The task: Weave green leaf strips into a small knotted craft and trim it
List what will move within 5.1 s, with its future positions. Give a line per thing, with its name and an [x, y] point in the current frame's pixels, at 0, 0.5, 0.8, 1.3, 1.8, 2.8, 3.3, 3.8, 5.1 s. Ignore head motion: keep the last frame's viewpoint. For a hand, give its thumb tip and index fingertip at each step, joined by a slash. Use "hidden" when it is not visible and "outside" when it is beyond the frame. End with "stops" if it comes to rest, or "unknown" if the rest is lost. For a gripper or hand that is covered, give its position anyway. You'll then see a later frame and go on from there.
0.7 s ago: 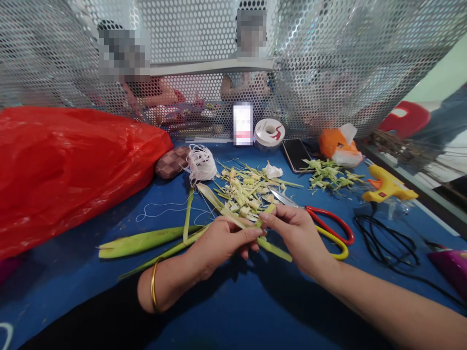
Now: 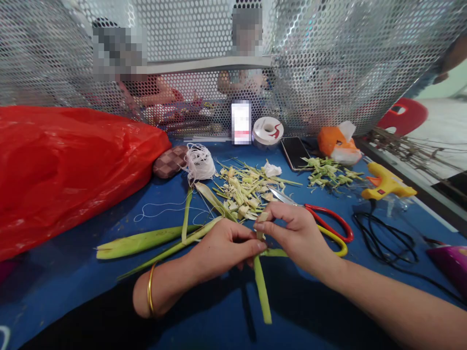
woven green leaf strip craft: [259, 240] [252, 230] [250, 222] [251, 222] [250, 221] [248, 224] [256, 232] [242, 213] [253, 215]
left hand: [267, 245]/[258, 264] [258, 221]/[248, 242] [255, 218]/[250, 229] [246, 224]/[244, 236] [246, 222]/[248, 230] [258, 225]/[247, 221] [263, 235]/[256, 240] [251, 207]/[248, 209] [253, 217]/[253, 209]
right hand: [256, 222]/[264, 234] [269, 208]/[266, 206] [251, 233]/[261, 248] [254, 233]/[264, 250] [254, 231]/[265, 250] [253, 234]/[265, 254] [259, 216]/[264, 229] [269, 224]/[267, 229] [254, 221]/[257, 246]

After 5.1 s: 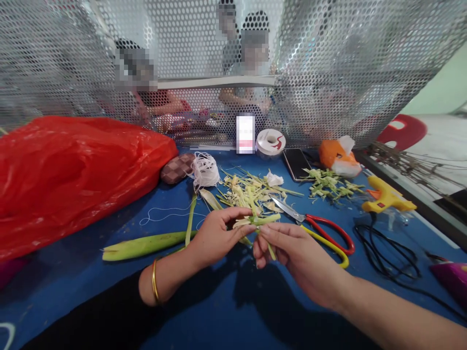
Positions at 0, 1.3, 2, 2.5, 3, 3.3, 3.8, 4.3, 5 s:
woven green leaf strip craft: [256, 223] hidden [256, 237] [255, 241] [255, 240] [255, 235] [253, 235] [255, 244] [258, 230]
left hand: [256, 225]/[256, 217] [259, 239]/[257, 244] [251, 235]/[249, 247] [255, 240]/[248, 249] [258, 244]/[250, 254] [256, 240]/[253, 245] [254, 239]/[255, 243] [260, 249]/[257, 253] [258, 233]/[255, 228]
right hand: [257, 228]/[259, 253] [252, 247]/[237, 226] [256, 241]/[253, 238] [260, 244]/[256, 244] [259, 244]/[260, 253] [255, 240]/[258, 246] [249, 242]/[258, 241] [258, 246]/[263, 257] [259, 238]/[262, 234]

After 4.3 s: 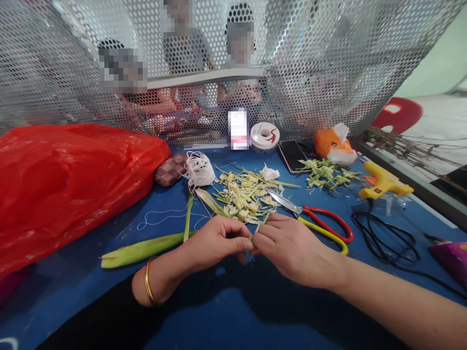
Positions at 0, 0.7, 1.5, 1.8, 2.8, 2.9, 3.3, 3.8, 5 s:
woven green leaf strip craft: [252, 241] [255, 227] [251, 238] [262, 231] [261, 255] [261, 255] [261, 255] [261, 255] hidden
long narrow green leaf stalk: [185, 248] [185, 248] [185, 248] [185, 248] [185, 248] [185, 248] [185, 242] [207, 244] [190, 240]
left hand: [257, 245]/[255, 250] [254, 229]/[251, 225] [257, 251]/[254, 249] [209, 197]/[219, 194] [98, 267]/[115, 249] [127, 278]/[135, 266] [163, 266]/[165, 271] [180, 275]/[186, 259] [33, 205]/[35, 201]
right hand: [255, 243]/[260, 253] [256, 234]/[259, 230] [255, 243]/[255, 251] [258, 216]/[267, 223] [268, 252]/[269, 246] [266, 256]/[267, 250] [264, 256]/[264, 252] [260, 268]/[251, 246] [258, 265]/[255, 259]

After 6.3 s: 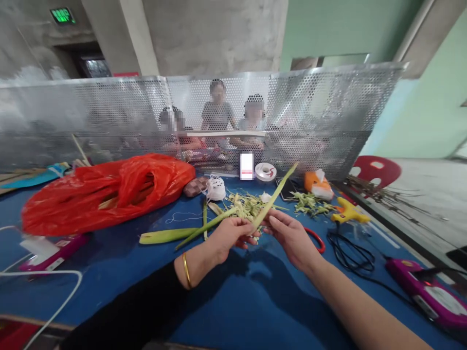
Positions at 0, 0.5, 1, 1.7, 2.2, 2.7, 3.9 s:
pale green husk leaf: [270, 203] [262, 214] [263, 221] [260, 221] [261, 220] [279, 217] [277, 212]
thin pale inner leaf shoot: hidden hidden hidden hidden hidden [256, 210] [206, 189]
left hand: [260, 224]/[255, 228] [259, 235]/[255, 234] [262, 234]/[257, 230] [261, 226]/[256, 232] [259, 224]/[253, 228] [250, 218]/[244, 221] [210, 194]/[205, 186]
right hand: [268, 217]/[262, 212] [258, 222]/[259, 227] [259, 226]/[263, 226] [260, 224]/[260, 224] [262, 222]/[265, 225] [281, 213]/[279, 212] [275, 212]/[276, 208]

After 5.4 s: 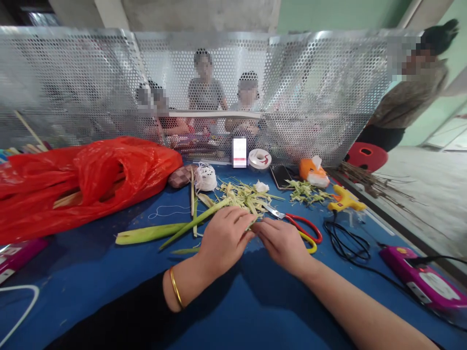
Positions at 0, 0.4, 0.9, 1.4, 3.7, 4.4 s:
pale green husk leaf: [252, 225] [245, 214] [235, 207] [229, 203] [260, 223] [250, 205]
scissors with red and yellow handles: [282, 216] [281, 216] [283, 214] [277, 201] [282, 218] [282, 218]
left hand: [257, 233]/[260, 226] [243, 219]/[243, 229] [236, 208]/[236, 215] [232, 204]/[232, 210] [246, 226]/[245, 231] [223, 196]/[218, 207]
right hand: [260, 228]/[253, 232] [284, 221]/[278, 215] [299, 226]/[290, 209] [279, 221]/[277, 203] [277, 215]/[281, 227] [283, 207]/[282, 216]

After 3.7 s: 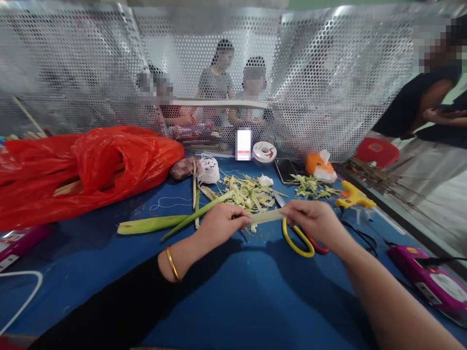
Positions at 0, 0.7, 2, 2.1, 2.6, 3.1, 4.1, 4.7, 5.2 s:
pale green husk leaf: [264, 217] [255, 199] [242, 214] [240, 216] [245, 199] [244, 196] [243, 201] [236, 215] [234, 207]
scissors with red and yellow handles: [285, 212] [285, 212] [285, 212] [285, 212] [289, 213] [300, 203] [284, 206] [291, 214] [282, 207]
left hand: [249, 220]/[248, 225] [226, 189]/[221, 200] [245, 213]/[247, 215] [241, 209]/[243, 213] [239, 205]/[241, 209] [239, 201]/[239, 207] [241, 205]/[242, 211] [238, 208]/[236, 204] [231, 203]/[231, 201]
right hand: [282, 210]/[285, 222] [289, 202]/[288, 211] [251, 241]/[257, 254] [250, 244]/[253, 256] [298, 227]/[296, 218] [310, 217]/[305, 204] [279, 215]/[279, 205] [288, 220]/[289, 210] [253, 232]/[242, 231]

